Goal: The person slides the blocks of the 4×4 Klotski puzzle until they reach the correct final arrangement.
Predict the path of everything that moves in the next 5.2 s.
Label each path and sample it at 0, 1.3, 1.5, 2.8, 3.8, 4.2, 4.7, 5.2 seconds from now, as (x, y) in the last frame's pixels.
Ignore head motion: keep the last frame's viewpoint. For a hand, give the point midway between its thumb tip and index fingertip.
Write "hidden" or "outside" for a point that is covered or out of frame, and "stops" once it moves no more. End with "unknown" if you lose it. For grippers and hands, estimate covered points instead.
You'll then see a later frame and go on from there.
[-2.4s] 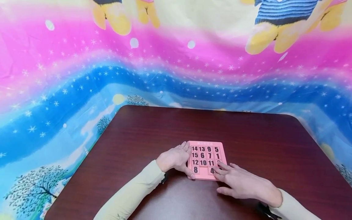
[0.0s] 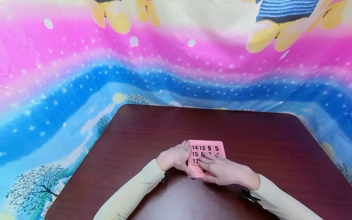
pink number 12 tile: (195, 161) (196, 169) stops
pink number 15 tile: (195, 154) (195, 154) (195, 154) (195, 155) (196, 162) stops
right hand: (202, 171) (201, 182) (201, 178) (198, 165) (199, 160) (199, 156) (199, 157) (200, 163)

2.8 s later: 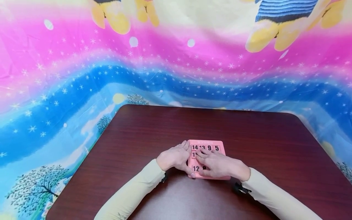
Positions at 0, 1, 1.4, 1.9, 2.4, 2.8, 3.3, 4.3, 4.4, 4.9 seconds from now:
pink number 14 tile: (195, 147) (195, 147) (195, 147) (195, 148) (195, 153) stops
pink number 13 tile: (202, 147) (202, 147) (202, 147) (202, 147) (202, 147) (202, 147) (202, 148) (195, 148) stops
right hand: (199, 165) (199, 160) (199, 156) (199, 157) (200, 163) (202, 159) (204, 156) (205, 154) (208, 155) (213, 158)

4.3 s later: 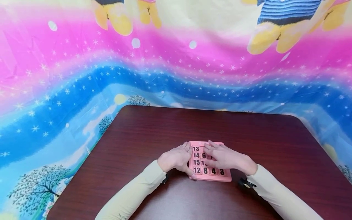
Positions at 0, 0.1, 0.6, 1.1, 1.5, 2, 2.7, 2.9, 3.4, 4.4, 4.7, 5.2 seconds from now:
pink number 5 tile: (218, 150) (218, 150) (218, 150) (218, 150) (218, 150) (218, 150) (218, 150) (217, 150) (211, 150) stops
right hand: (206, 156) (209, 156) (215, 160) (213, 159) (206, 159) (213, 158) (222, 159) (221, 159) (214, 159) (222, 165) (222, 163) unknown

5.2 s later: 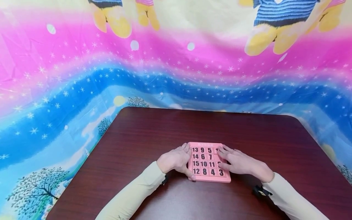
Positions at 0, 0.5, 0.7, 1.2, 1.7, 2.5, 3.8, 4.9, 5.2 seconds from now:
pink number 3 tile: (221, 173) (221, 173) (221, 173) (221, 173) (221, 173) (221, 171) (219, 164) stops
pink number 4 tile: (213, 172) (213, 172) (213, 172) (213, 172) (213, 172) (213, 172) (213, 172) (221, 172) hidden
pink number 2 tile: (219, 164) (219, 164) (219, 164) (220, 164) (218, 157) stops

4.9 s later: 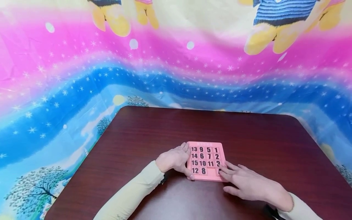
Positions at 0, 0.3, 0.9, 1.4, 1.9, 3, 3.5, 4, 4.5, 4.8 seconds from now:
pink number 8 tile: (203, 171) (203, 171) (204, 171) (211, 172) (212, 171) hidden hidden hidden hidden hidden
pink number 12 tile: (195, 170) (195, 170) (195, 170) (195, 170) (195, 170) (195, 170) (203, 171) stops
right hand: (221, 182) (210, 181) (208, 184) (216, 183) (218, 180) (200, 184) (210, 183) (205, 177) (200, 173) (200, 173)

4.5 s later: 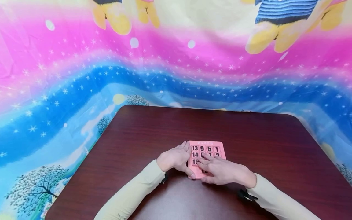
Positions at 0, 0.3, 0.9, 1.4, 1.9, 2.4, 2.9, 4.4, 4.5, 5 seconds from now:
pink number 15 tile: (195, 161) (195, 162) (195, 169) stops
pink number 14 tile: (195, 155) (195, 155) (195, 155) (195, 155) (195, 155) (196, 161) stops
pink number 13 tile: (195, 148) (195, 148) (195, 148) (195, 148) (195, 148) (195, 148) (195, 148) (195, 156) stops
right hand: (201, 172) (201, 172) (202, 182) (201, 172) (200, 164) (200, 171) (201, 167) (198, 168) (198, 167) (208, 158)

